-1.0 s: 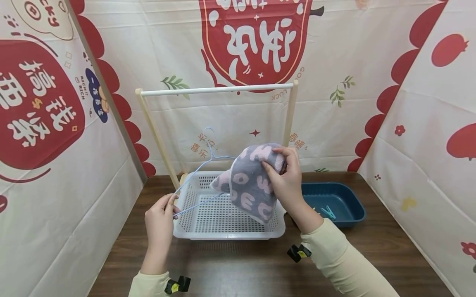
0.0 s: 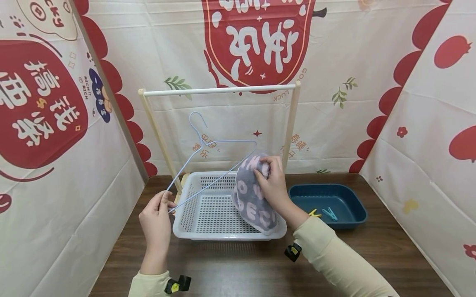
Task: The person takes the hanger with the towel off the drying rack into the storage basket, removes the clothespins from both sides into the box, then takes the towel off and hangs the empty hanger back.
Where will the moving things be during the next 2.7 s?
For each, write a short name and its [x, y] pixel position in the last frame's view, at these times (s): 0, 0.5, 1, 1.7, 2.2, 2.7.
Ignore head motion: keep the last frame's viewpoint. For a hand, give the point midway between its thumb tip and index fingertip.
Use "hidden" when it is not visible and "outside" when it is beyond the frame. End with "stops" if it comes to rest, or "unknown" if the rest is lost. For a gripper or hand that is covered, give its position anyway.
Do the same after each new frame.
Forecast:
light blue wire hanger: [212, 162] [215, 159] [223, 154] [227, 140] [225, 129] [227, 126]
gray towel with pink letters: [254, 194] [244, 201] stops
left hand: [177, 192] [180, 190] [187, 185] [191, 166] [192, 152] [194, 148]
right hand: [265, 166] [259, 179] [271, 184] [293, 190] [296, 191] [298, 194]

